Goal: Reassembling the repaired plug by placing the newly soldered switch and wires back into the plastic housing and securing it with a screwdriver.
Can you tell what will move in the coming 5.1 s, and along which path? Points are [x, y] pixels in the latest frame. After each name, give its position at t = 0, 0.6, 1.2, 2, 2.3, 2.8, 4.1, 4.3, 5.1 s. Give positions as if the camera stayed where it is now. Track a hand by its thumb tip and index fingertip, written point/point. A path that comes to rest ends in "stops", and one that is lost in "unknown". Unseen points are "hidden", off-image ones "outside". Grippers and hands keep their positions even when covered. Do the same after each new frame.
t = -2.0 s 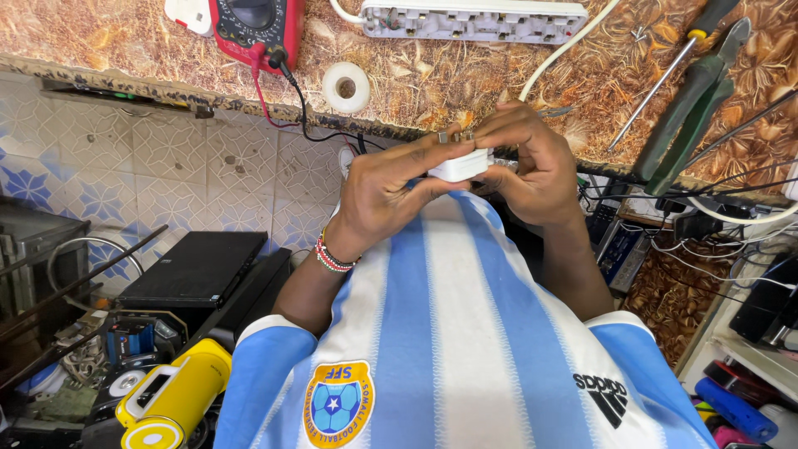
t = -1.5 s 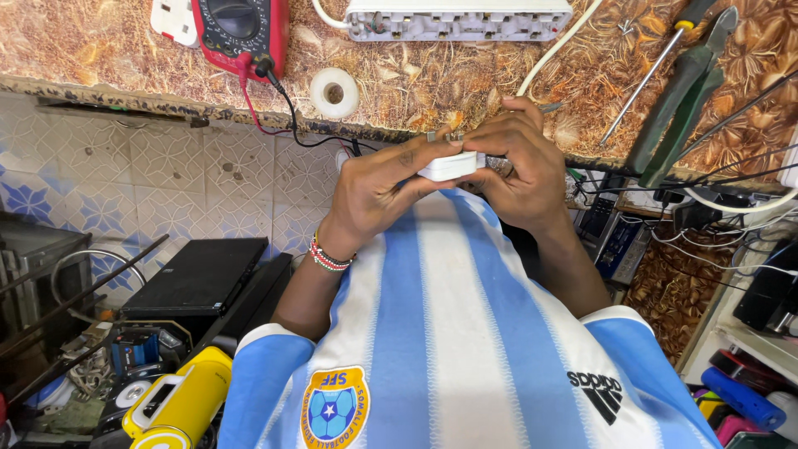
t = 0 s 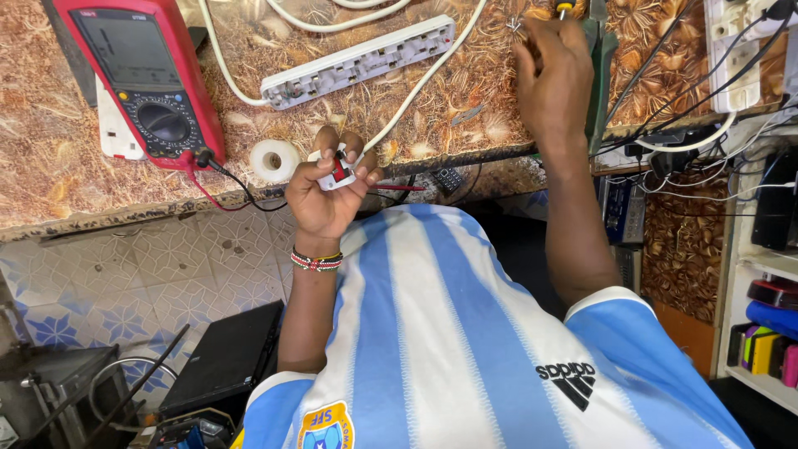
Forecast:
white three-pin plug with red fuse holder: [334, 170] [325, 174] [326, 184] stops
screwdriver with gray and yellow handle: [564, 10] [564, 10] [628, 46] [539, 220] [477, 194] [437, 198] [445, 201] [434, 216] [431, 224]
left hand: [333, 173]/[328, 168] [310, 150]/[332, 161] [313, 158]/[336, 173] [315, 158]/[335, 175] [318, 156]/[337, 175] [315, 154]/[336, 173] [305, 157]/[342, 178] [306, 158]/[341, 179] [313, 158]/[339, 178]
right hand: [518, 53]/[532, 24] [545, 70]/[562, 58] [638, 60]/[611, 58] [612, 223]/[598, 178] [556, 223]/[612, 167] [499, 215]/[536, 173] [522, 245]/[563, 178] [524, 257]/[537, 216] [519, 262]/[529, 222]

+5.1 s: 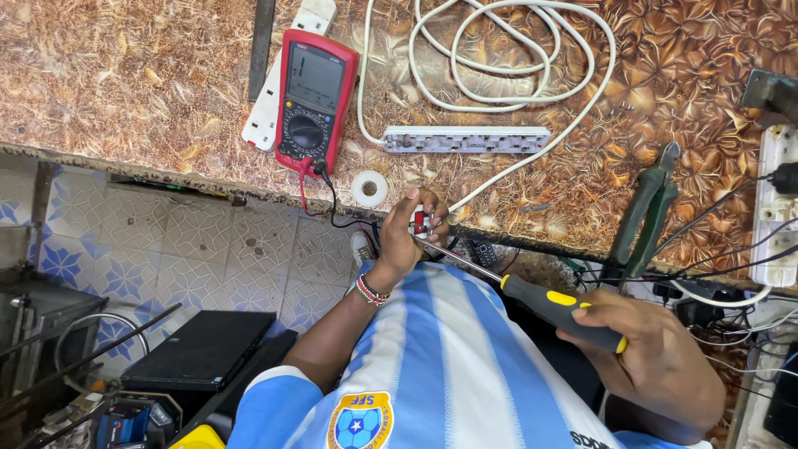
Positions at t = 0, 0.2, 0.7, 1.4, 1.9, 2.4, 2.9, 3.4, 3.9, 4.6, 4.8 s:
screwdriver with gray and yellow handle: [505, 283] [514, 265] [510, 271] [514, 271] [512, 280] [515, 284] [523, 280] [526, 293] [532, 274] [531, 271] [532, 289]
left hand: [417, 196]/[429, 219] [418, 198]/[430, 221] [421, 198]/[430, 221] [424, 201]/[433, 221] [396, 193]/[431, 222] [388, 198]/[432, 220] [395, 197]/[437, 220] [406, 199]/[441, 221] [409, 200]/[441, 223] [395, 200]/[439, 220] [398, 202]/[441, 220]
right hand: [572, 344]/[597, 309] [582, 308]/[610, 280] [566, 329]/[597, 291] [577, 304]/[611, 298] [575, 355]/[602, 310] [572, 346]/[615, 290] [599, 350]/[612, 302] [595, 357]/[603, 322] [608, 326]/[622, 285] [611, 327]/[630, 287] [597, 344]/[627, 317]

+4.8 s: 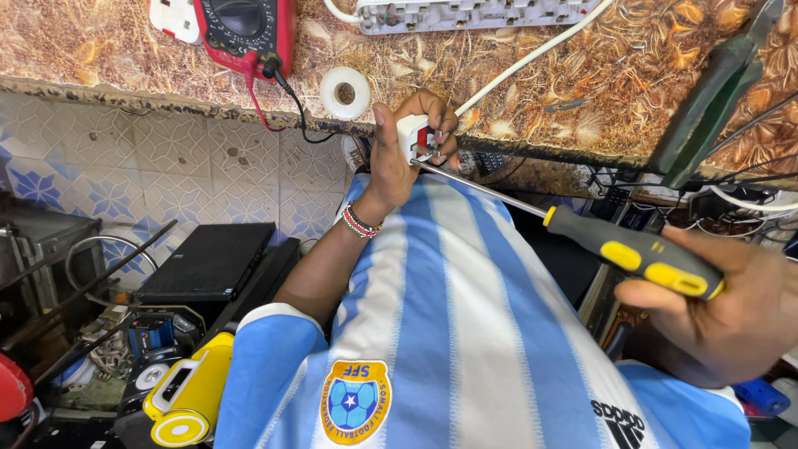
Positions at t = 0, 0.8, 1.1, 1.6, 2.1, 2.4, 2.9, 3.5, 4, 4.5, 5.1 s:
white three-pin plug with red fuse holder: [416, 138] [417, 135] [418, 135] [422, 130] [422, 125] [426, 122] [460, 132] [436, 122] [427, 119] [436, 131] [428, 127]
screwdriver with gray and yellow handle: [550, 217] [558, 199] [552, 204] [561, 178] [569, 180] [592, 207] [505, 173] [676, 178] [714, 160] [680, 145] [648, 150]
left hand: [375, 116]/[436, 135] [377, 118]/[438, 130] [376, 113]/[439, 127] [382, 104]/[442, 120] [383, 95]/[440, 109] [391, 94]/[447, 107] [465, 172]/[479, 119] [429, 111]/[455, 104] [422, 104]/[446, 96] [459, 110]/[483, 98] [456, 107]/[468, 114]
right hand: [626, 285]/[667, 249] [658, 277]/[698, 216] [653, 285]/[663, 247] [574, 235]/[591, 166] [499, 173]/[474, 164] [527, 172]/[497, 159] [462, 168]/[461, 108] [652, 145]/[613, 93] [698, 126]/[668, 104] [643, 129]/[585, 112] [600, 134]/[549, 124]

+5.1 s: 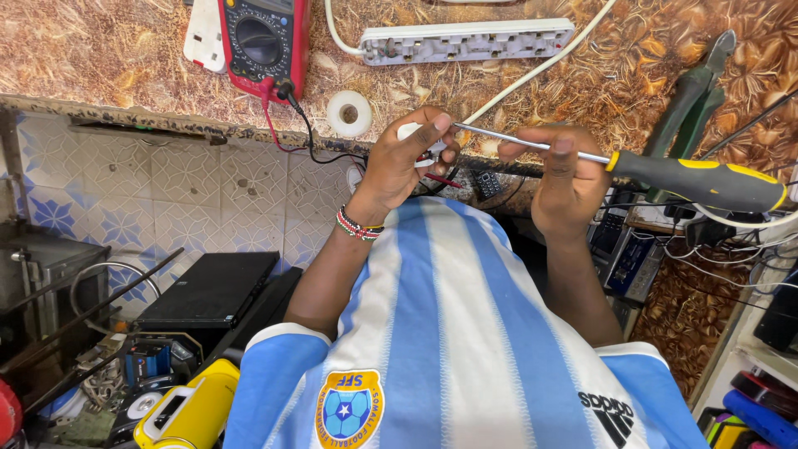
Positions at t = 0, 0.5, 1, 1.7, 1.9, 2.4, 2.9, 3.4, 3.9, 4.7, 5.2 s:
screwdriver with gray and yellow handle: [614, 161] [604, 174] [555, 187] [542, 179] [544, 180] [547, 167] [534, 177] [531, 188] [686, 181] [675, 197] [588, 192]
left hand: [445, 127]/[457, 134] [406, 104]/[465, 129] [391, 107]/[462, 133] [392, 108]/[455, 136] [394, 109]/[453, 138] [396, 111]/[450, 150] [400, 108]/[450, 148] [406, 106]/[449, 139] [409, 111]/[442, 136] [436, 127]/[466, 124] [437, 124]/[456, 135]
right hand: [571, 147]/[528, 141] [538, 163]/[525, 161] [496, 171]/[492, 163] [467, 166]/[455, 161] [456, 164]/[458, 153] [455, 161]/[458, 151] [441, 163]/[440, 151] [442, 164]/[436, 155] [663, 127]/[641, 98] [624, 148]/[593, 123] [515, 161]/[490, 146]

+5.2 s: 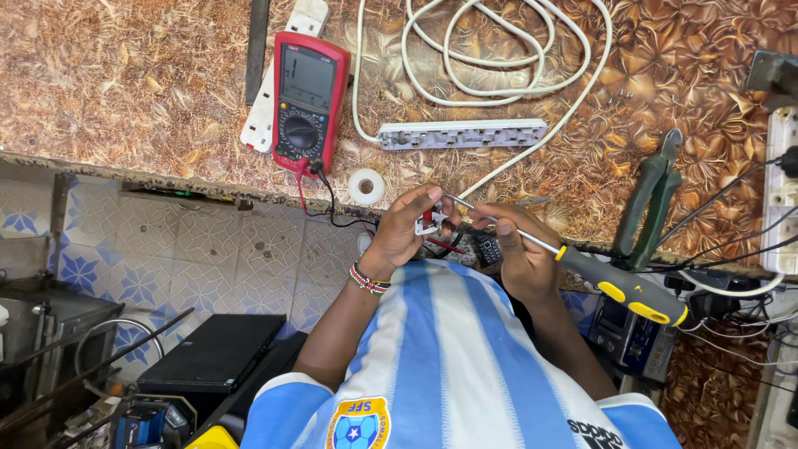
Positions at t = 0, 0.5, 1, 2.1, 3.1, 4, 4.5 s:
screwdriver with gray and yellow handle: [561, 253] [555, 268] [548, 274] [556, 260] [544, 255] [529, 248] [523, 237]
left hand: [439, 198]/[455, 206] [447, 201]/[461, 204] [443, 200]/[455, 200] [441, 197]/[463, 196] [405, 186]/[466, 196] [411, 187]/[460, 201] [422, 194]/[455, 206]
right hand: [500, 227]/[480, 215] [498, 236]/[481, 222] [495, 236]/[480, 220] [502, 227]/[494, 217] [492, 237]/[488, 230] [478, 232]/[461, 221] [461, 227]/[459, 218]

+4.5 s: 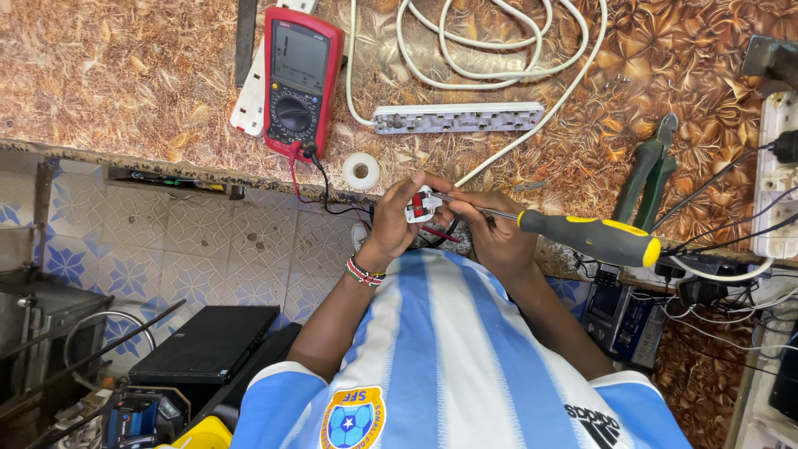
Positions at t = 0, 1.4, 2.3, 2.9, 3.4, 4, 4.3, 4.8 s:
screwdriver with gray and yellow handle: [521, 220] [532, 221] [545, 232] [537, 232] [530, 227] [548, 197] [611, 201] [609, 196]
left hand: [418, 179]/[451, 191] [412, 181]/[451, 197] [422, 193]/[455, 198] [424, 196]/[456, 200] [420, 193]/[449, 200] [428, 192]/[457, 197] [431, 187]/[464, 176] [430, 189]/[465, 185]
right hand: [458, 210]/[456, 201] [619, 280]/[642, 219] [614, 282]/[645, 239] [606, 278]/[612, 247] [591, 270]/[625, 238] [496, 199]/[472, 198] [569, 178]/[553, 163] [589, 166]/[582, 147]

